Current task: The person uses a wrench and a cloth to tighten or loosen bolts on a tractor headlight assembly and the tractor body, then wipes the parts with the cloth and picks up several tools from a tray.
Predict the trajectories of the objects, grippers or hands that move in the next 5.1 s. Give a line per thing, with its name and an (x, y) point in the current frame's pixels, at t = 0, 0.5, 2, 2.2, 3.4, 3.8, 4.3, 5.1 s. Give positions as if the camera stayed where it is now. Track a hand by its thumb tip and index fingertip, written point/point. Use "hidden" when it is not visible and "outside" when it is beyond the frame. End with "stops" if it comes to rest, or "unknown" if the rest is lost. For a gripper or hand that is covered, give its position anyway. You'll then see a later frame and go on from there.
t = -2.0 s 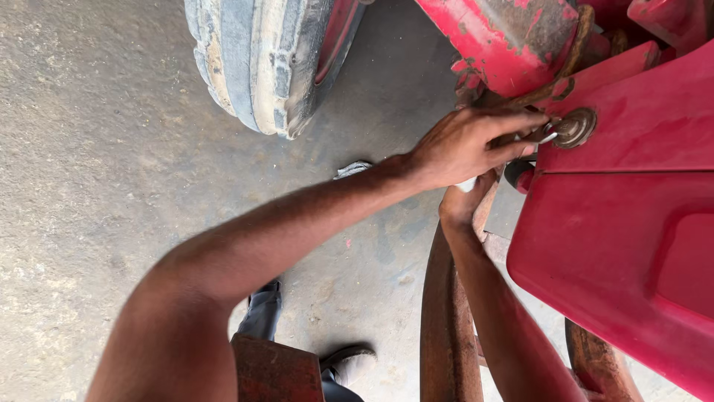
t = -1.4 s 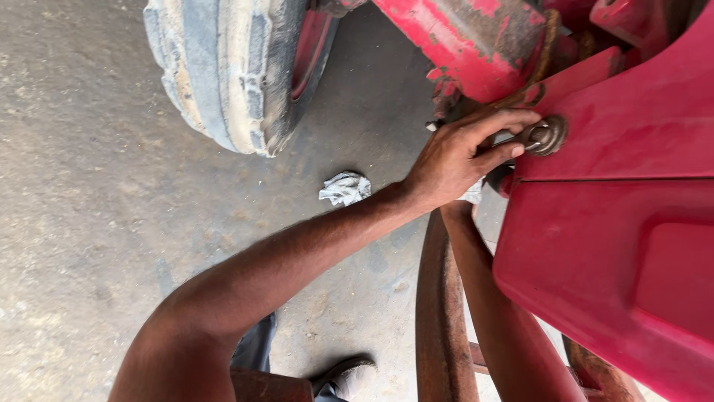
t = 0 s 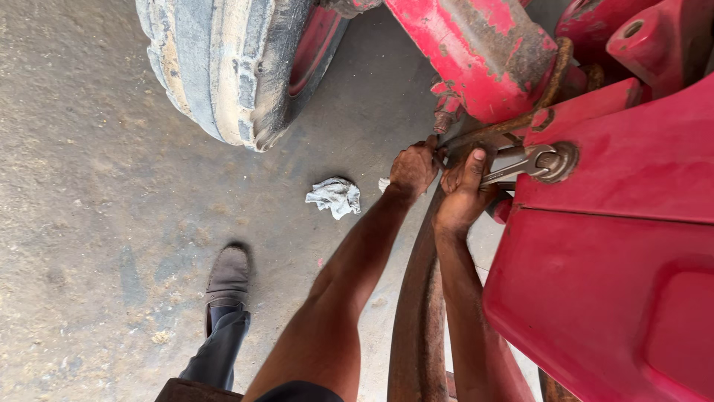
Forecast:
open-ended steel wrench: (504, 171) (505, 173) (487, 211) (480, 211) (547, 194) (543, 198) hidden hidden
ring spanner with yellow label: (438, 154) (436, 159) (418, 257) (413, 256) (403, 339) (467, 379) outside hidden
white cloth rag: (386, 184) (382, 189) (360, 297) (355, 296) (474, 329) (485, 338) (494, 337) (638, 263)
left hand: (444, 151)/(432, 143) (435, 160)/(429, 153) (397, 262)/(395, 259) (387, 267)/(394, 252) (558, 195)/(514, 244) (576, 181)/(507, 226) (565, 167)/(521, 216) outside/(710, 98)
right hand: (482, 153)/(464, 178) (481, 155)/(464, 182) (404, 235)/(397, 232) (407, 231)/(388, 236) (420, 283)/(412, 287) (442, 367)/(425, 391) outside unknown

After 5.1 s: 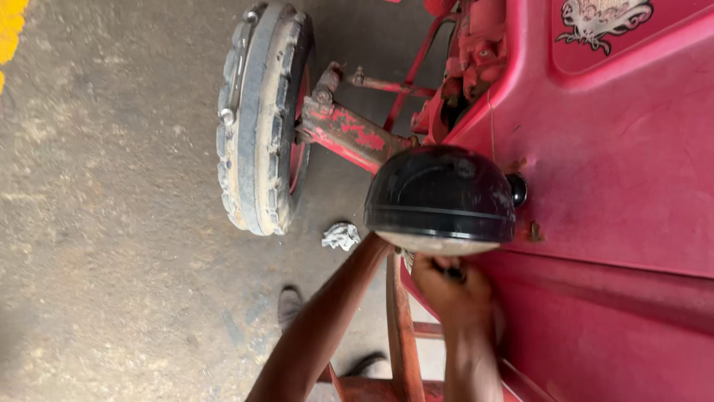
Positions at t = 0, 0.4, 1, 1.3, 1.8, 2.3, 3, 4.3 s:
open-ended steel wrench: hidden hidden hidden hidden hidden (363, 254) (361, 303) (392, 224)
ring spanner with yellow label: (448, 270) (454, 263) (408, 288) (357, 389) outside (369, 301) stops
white cloth rag: (408, 259) (400, 252) (382, 245) (386, 242) (372, 252) (350, 290) (331, 343) hidden
left hand: (421, 194)/(425, 198) (419, 215)/(419, 208) (410, 219)/(411, 204) (405, 215)/(406, 203) (400, 220)/(395, 216) (367, 252)/(371, 248) (354, 323)/(356, 312) (389, 225)/(389, 213)
right hand: (444, 245)/(459, 248) (458, 228)/(466, 235) (412, 296)/(386, 293) outside outside (358, 397)/(358, 387) (362, 304)/(355, 307) (385, 217)/(389, 217)

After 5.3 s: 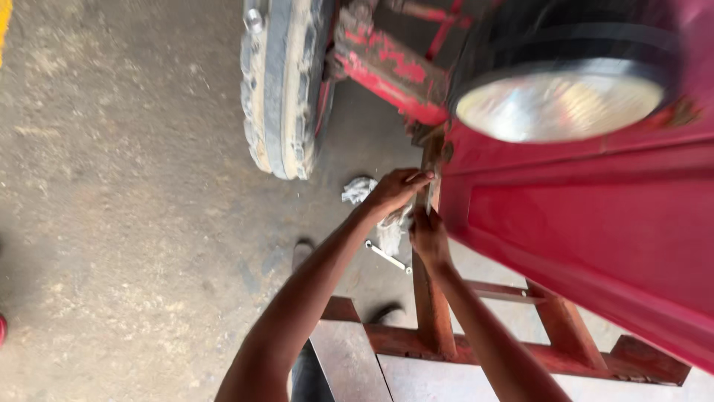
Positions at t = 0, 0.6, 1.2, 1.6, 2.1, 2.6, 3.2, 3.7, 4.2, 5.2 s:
open-ended steel wrench: (428, 193) (432, 168) (430, 167) (429, 167) (427, 166) (437, 169) (417, 187) (400, 202) (388, 192) (427, 123)
white cloth rag: (392, 230) (411, 199) (406, 200) (414, 192) (395, 192) (403, 189) (419, 193) (375, 239) (374, 220) hidden
left hand: (429, 175)/(424, 184) (432, 162)/(434, 159) (437, 151)/(430, 161) (439, 158)/(433, 161) (424, 162)/(426, 164) (439, 157)/(434, 158) (437, 155)/(443, 162) (406, 196)/(401, 210) (394, 185)/(392, 192) (427, 138)/(434, 134)
right hand: (418, 205)/(413, 219) (413, 191)/(418, 181) (430, 192)/(422, 193) (443, 157)/(439, 167) (409, 181)/(410, 172) (420, 183)/(421, 180) (434, 161)/(420, 165) (398, 217)/(390, 223) (406, 216)/(389, 215) (388, 241)/(383, 242)

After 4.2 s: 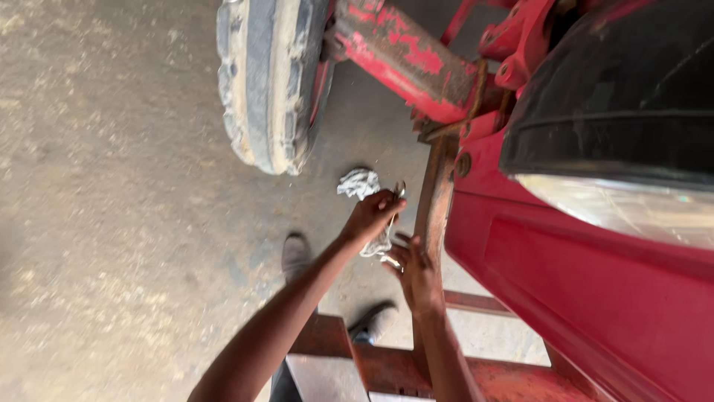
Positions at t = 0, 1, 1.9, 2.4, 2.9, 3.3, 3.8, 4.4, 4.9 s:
open-ended steel wrench: (396, 210) (447, 131) (440, 146) (445, 138) (443, 146) (442, 145) (438, 152) (438, 154) (433, 164)
white cloth rag: (377, 242) hidden (397, 108) (405, 107) (407, 115) (408, 115) (414, 126) (414, 133) (415, 194)
left hand: (403, 203)/(400, 210) (446, 149)/(454, 145) (436, 156)/(437, 134) (441, 158)/(448, 137) (442, 161)/(445, 134) (444, 162)/(436, 138) (443, 167)/(434, 145) (444, 172)/(433, 151) (440, 174)/(439, 167)
right hand: (416, 240)/(395, 234) (390, 259)/(385, 258) (439, 173)/(447, 159) (412, 168)/(420, 154) (424, 174)/(441, 163) (420, 235)/(433, 223) (424, 231)/(436, 220) (418, 262)/(438, 256) (423, 258)/(441, 252)

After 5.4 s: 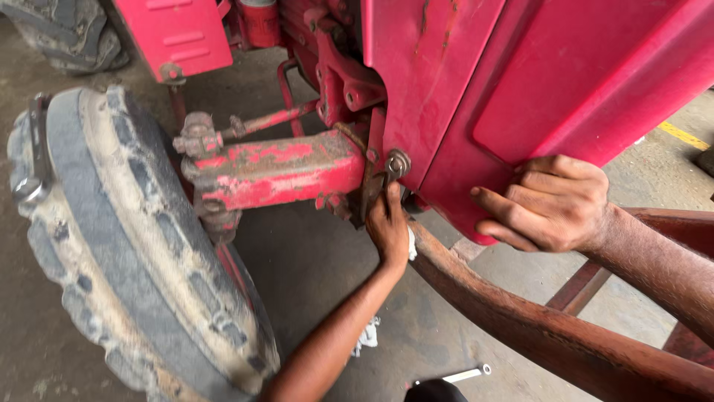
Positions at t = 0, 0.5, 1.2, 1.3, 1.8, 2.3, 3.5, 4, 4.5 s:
open-ended steel wrench: (387, 184) (386, 186) (71, 119) (79, 111) hidden hidden hidden hidden hidden
white cloth rag: (411, 243) (399, 253) (124, 218) (126, 223) (554, 251) hidden outside outside outside
left hand: (394, 183)/(396, 182) (389, 191)/(386, 199) (115, 140)/(100, 120) (114, 137)/(110, 131) (359, 3)/(389, 80) unknown
right hand: (472, 222)/(481, 193) (481, 230)/(486, 217) (424, 386)/(399, 361) outside outside unknown

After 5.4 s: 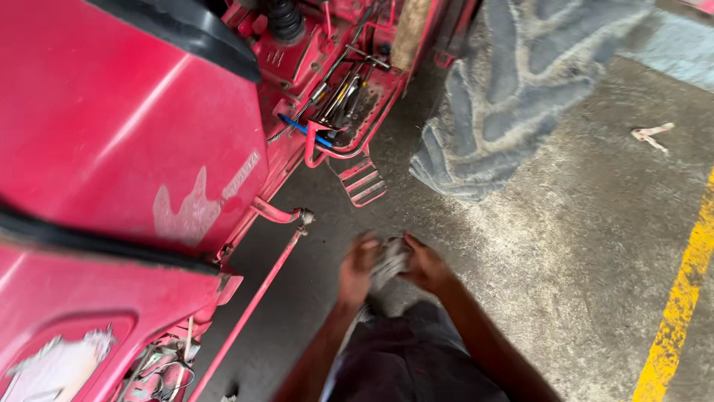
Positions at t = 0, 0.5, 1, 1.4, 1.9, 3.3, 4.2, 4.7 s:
white cloth rag: (388, 262) outside outside outside outside outside outside outside
small chrome open-ended wrench: (319, 92) (319, 92) (319, 92) (317, 89) (304, 41) outside outside hidden
left hand: (364, 247)/(373, 236) (322, 83)/(323, 76) (316, 116)/(314, 112) (320, 113)/(317, 107) (297, 64)/(297, 67) outside outside unknown
right hand: (397, 258)/(389, 243) outside outside outside outside outside outside unknown

